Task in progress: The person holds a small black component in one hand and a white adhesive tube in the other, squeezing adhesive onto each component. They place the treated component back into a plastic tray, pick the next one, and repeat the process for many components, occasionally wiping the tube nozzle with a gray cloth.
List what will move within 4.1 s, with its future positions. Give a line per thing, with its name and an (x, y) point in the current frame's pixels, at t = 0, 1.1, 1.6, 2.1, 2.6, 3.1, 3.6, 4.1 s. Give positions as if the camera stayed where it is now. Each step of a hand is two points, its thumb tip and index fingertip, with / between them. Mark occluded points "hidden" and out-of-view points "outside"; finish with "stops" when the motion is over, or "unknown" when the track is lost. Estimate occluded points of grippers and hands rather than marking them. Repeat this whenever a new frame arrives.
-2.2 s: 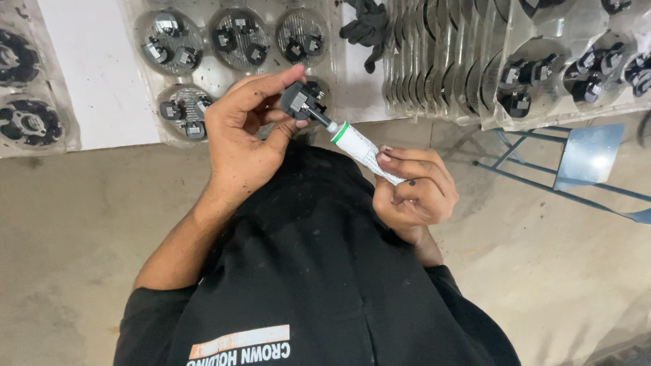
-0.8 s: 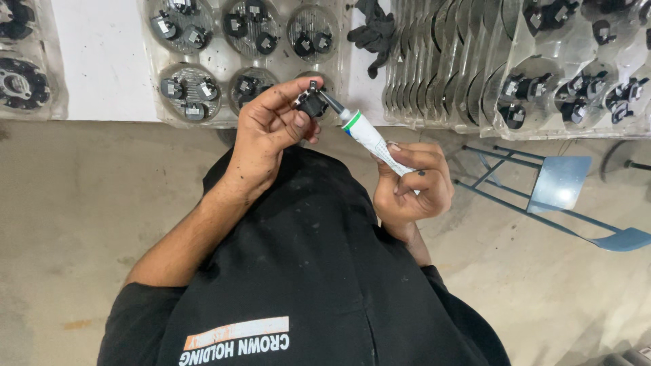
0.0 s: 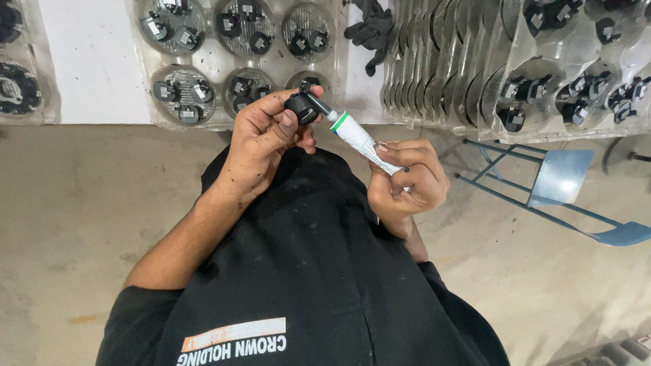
white adhesive tube: (357, 137) (441, 138) (425, 117) (305, 75) (260, 43) (198, 49) (181, 61) (181, 60)
small round black component: hidden hidden hidden outside outside outside (83, 1) outside
left hand: (292, 114)/(314, 93) (315, 12)/(321, 11) unknown
right hand: (381, 152)/(401, 184) (445, 148)/(475, 178) (436, 134)/(463, 160) (317, 94)/(347, 99) (264, 64)/(298, 85) (218, 57)/(248, 87) (216, 74)/(228, 103) (212, 75)/(226, 107)

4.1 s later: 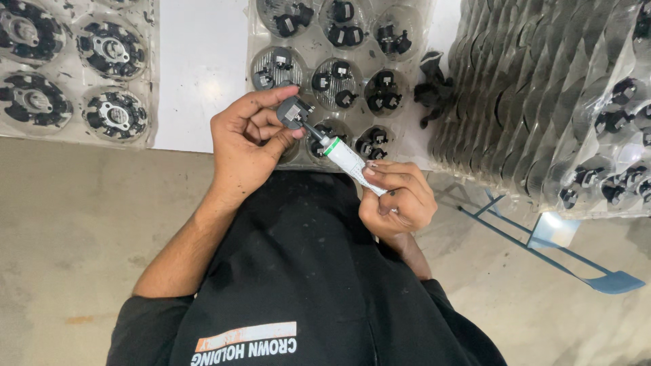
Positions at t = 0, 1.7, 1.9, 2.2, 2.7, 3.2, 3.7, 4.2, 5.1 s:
white adhesive tube: (349, 161) (361, 156) (376, 153) (379, 161) (390, 157) (392, 150) (400, 146) (380, 147) (370, 167)
small round black component: (293, 113) (312, 124) (292, 75) (267, 11) outside outside stops
small round black component: (286, 23) (286, 23) (286, 23) (286, 23) (286, 23) (300, 14) (296, 19) (313, 91) (323, 119)
left hand: (296, 130)/(291, 92) (300, 128)/(322, 113) (296, 89)/(292, 62) (277, 21)/(264, 9) unknown
right hand: (370, 174)/(388, 206) (381, 167)/(400, 200) (385, 165)/(409, 203) (388, 171)/(413, 207) (398, 171)/(419, 204) (398, 163)/(420, 195) (404, 162)/(426, 192) (385, 161)/(414, 187) (386, 181)/(408, 216)

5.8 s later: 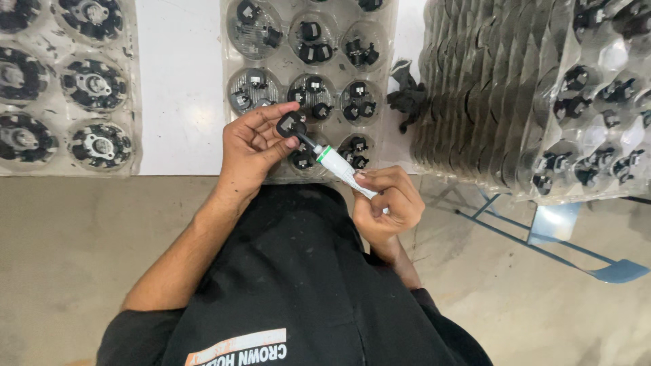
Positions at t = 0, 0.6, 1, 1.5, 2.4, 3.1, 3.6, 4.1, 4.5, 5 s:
white adhesive tube: (340, 167) (350, 161) (348, 161) (367, 146) (415, 157) (446, 146) (432, 145) (434, 146) (427, 145) (420, 145)
small round black component: (290, 124) (302, 138) (303, 135) (256, 57) hidden hidden (292, 45) stops
small round black component: (272, 37) (272, 37) (272, 37) (272, 37) (279, 40) (300, 45) (357, 117) (374, 106) (371, 110) (364, 111)
left hand: (298, 141)/(295, 105) (300, 146)/(310, 123) (296, 140)/(310, 122) (268, 74)/(256, 46) (280, 49)/(272, 28) (309, 60)/(303, 31) (380, 125)/(368, 105) (383, 119)/(382, 85) (374, 124)/(379, 86) (369, 127)/(370, 88)
right hand: (361, 180)/(382, 209) (365, 172)/(386, 203) (367, 173)/(386, 202) (374, 159)/(399, 189) (423, 171)/(444, 202) (450, 163)/(477, 182) (442, 156)/(475, 180) (442, 153)/(477, 178) (439, 153)/(470, 177) (435, 152)/(465, 175)

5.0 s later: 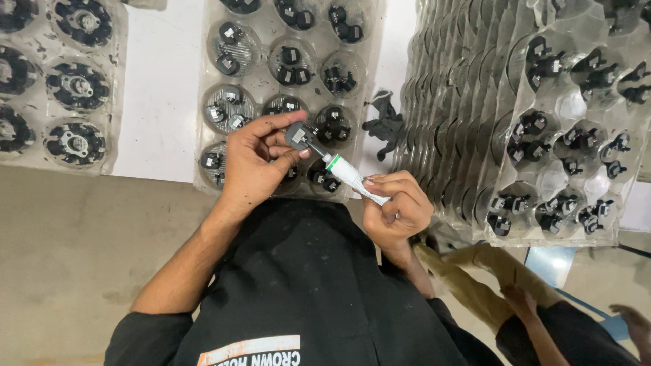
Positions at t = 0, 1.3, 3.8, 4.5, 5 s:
white adhesive tube: (349, 175) (351, 176) (333, 181) (243, 199) (232, 201)
small round black component: (299, 135) (306, 151) hidden (239, 61) (239, 61)
left hand: (301, 152)/(302, 114) (302, 157)/(313, 138) unknown
right hand: (365, 183)/(389, 210) (369, 184)/(392, 213) (333, 193)/(355, 213) (257, 205)/(276, 243) (252, 210)/(263, 246)

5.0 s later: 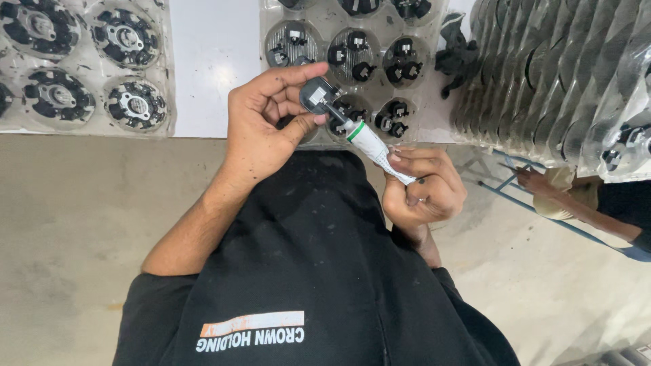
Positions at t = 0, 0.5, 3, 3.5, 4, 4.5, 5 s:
white adhesive tube: (371, 145) (379, 147) (415, 121) (410, 114) (435, 108) (396, 114) (384, 127)
small round black component: hidden hidden hidden hidden hidden (340, 58) (334, 72)
right hand: (391, 153)/(417, 190) (398, 158)/(423, 194) (422, 136)/(444, 168) (419, 131)/(441, 164) (435, 124)/(462, 146) (410, 126)/(443, 166) (408, 142)/(432, 179)

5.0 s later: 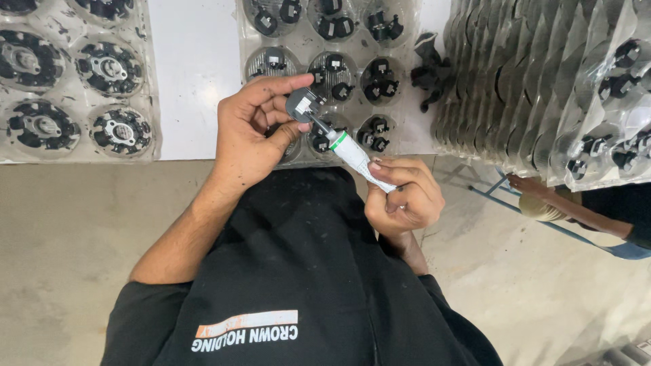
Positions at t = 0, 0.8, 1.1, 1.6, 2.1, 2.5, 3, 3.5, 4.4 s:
white adhesive tube: (352, 154) (351, 158) (349, 157) (356, 153) (355, 153) (376, 140) (389, 145) (455, 164) (507, 160)
small round black component: (302, 105) (299, 109) (299, 108) (313, 120) (310, 121) (291, 62) hidden hidden hidden
dark gray cloth: (432, 73) (432, 73) (432, 73) (432, 73) (432, 73) (432, 73) (432, 73) (432, 73) (472, 83)
left hand: (306, 123)/(306, 79) (304, 128)/(304, 84) (305, 128)/(304, 83) (308, 129)/(317, 102) (303, 126)/(318, 105) (290, 76)/(289, 49) unknown
right hand: (375, 166)/(398, 202) (375, 173)/(397, 208) (373, 173)/(394, 205) (370, 161)/(395, 201) (371, 162)/(395, 200) (386, 153)/(414, 185) (400, 158)/(423, 190) (460, 175)/(477, 204) (511, 171)/(533, 196)

